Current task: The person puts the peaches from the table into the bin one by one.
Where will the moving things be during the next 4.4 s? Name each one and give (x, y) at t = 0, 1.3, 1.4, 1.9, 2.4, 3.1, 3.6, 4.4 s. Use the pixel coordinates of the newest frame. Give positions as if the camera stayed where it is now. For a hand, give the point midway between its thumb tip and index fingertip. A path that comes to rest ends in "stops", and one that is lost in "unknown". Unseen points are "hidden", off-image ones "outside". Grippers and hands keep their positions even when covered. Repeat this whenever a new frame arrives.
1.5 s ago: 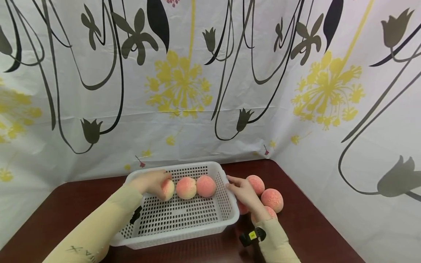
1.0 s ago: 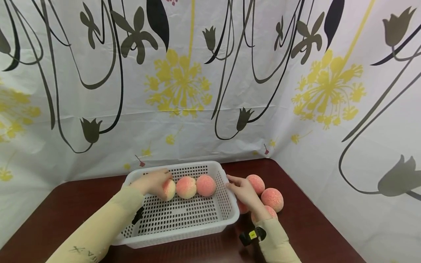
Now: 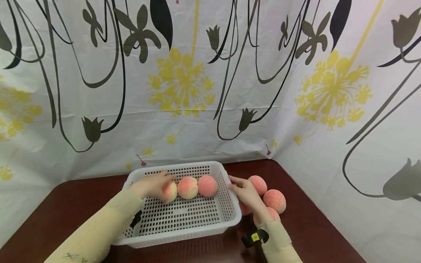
pink peach: hidden (93, 248) (93, 248) (93, 248) (93, 249) (94, 249) (94, 248) (67, 235)
left hand: (176, 189) (149, 177) (139, 178) (105, 226) (105, 240) (108, 246) (106, 246) (81, 232)

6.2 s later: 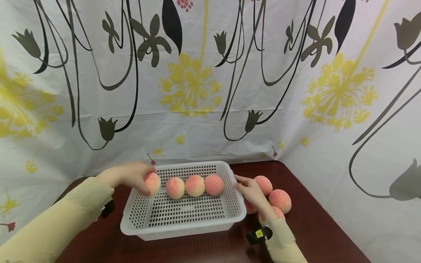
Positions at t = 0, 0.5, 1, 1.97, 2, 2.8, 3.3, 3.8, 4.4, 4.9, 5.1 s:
pink peach: (149, 185) (156, 189) (154, 192) stops
left hand: (156, 187) (163, 190) (161, 192) (161, 195) (161, 196) (164, 197) (154, 159) (133, 180) (138, 190) (138, 193) (137, 193)

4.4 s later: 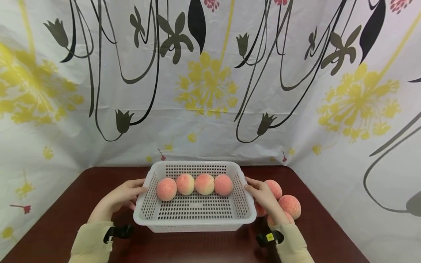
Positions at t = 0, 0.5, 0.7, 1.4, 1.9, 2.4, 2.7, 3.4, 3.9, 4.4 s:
pink peach: (289, 207) (289, 207) (289, 207) (289, 207) (289, 207) (289, 209) (288, 209) (295, 206) (292, 197) (280, 189)
right hand: (249, 181) (248, 181) (248, 181) (277, 177) (290, 198) (288, 204) (288, 208) (294, 201) (289, 192) (279, 183)

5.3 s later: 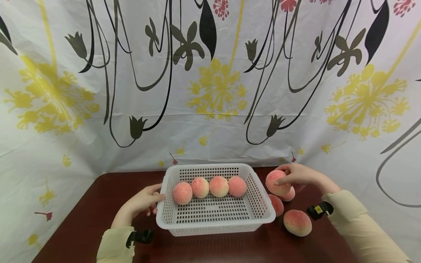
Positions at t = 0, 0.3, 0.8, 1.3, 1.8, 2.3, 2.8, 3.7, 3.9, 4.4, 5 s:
pink peach: (278, 183) (269, 181) (243, 181) (229, 185) (218, 189) (208, 192) (199, 198) (187, 206) (187, 208) (183, 211) (181, 211)
right hand: (278, 177) (268, 176) (243, 175) (228, 180) (217, 184) (207, 189) (197, 194) (187, 203) (187, 205) (183, 208) (182, 209)

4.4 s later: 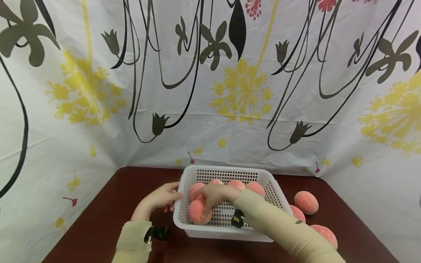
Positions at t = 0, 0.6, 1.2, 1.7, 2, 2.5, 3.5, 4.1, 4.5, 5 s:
right hand: (200, 209) (199, 210) (198, 210) (219, 185) (255, 174) (297, 184) (307, 196) stops

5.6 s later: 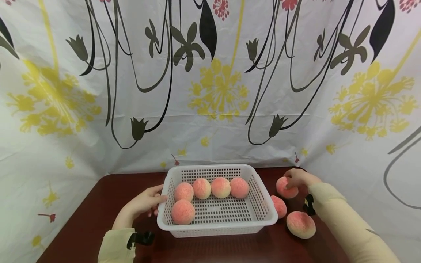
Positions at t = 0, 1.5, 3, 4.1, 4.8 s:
pink peach: (287, 187) (276, 177) (258, 175) (227, 189) (215, 196)
right hand: (289, 183) (276, 172) (257, 170) (227, 184) (215, 193)

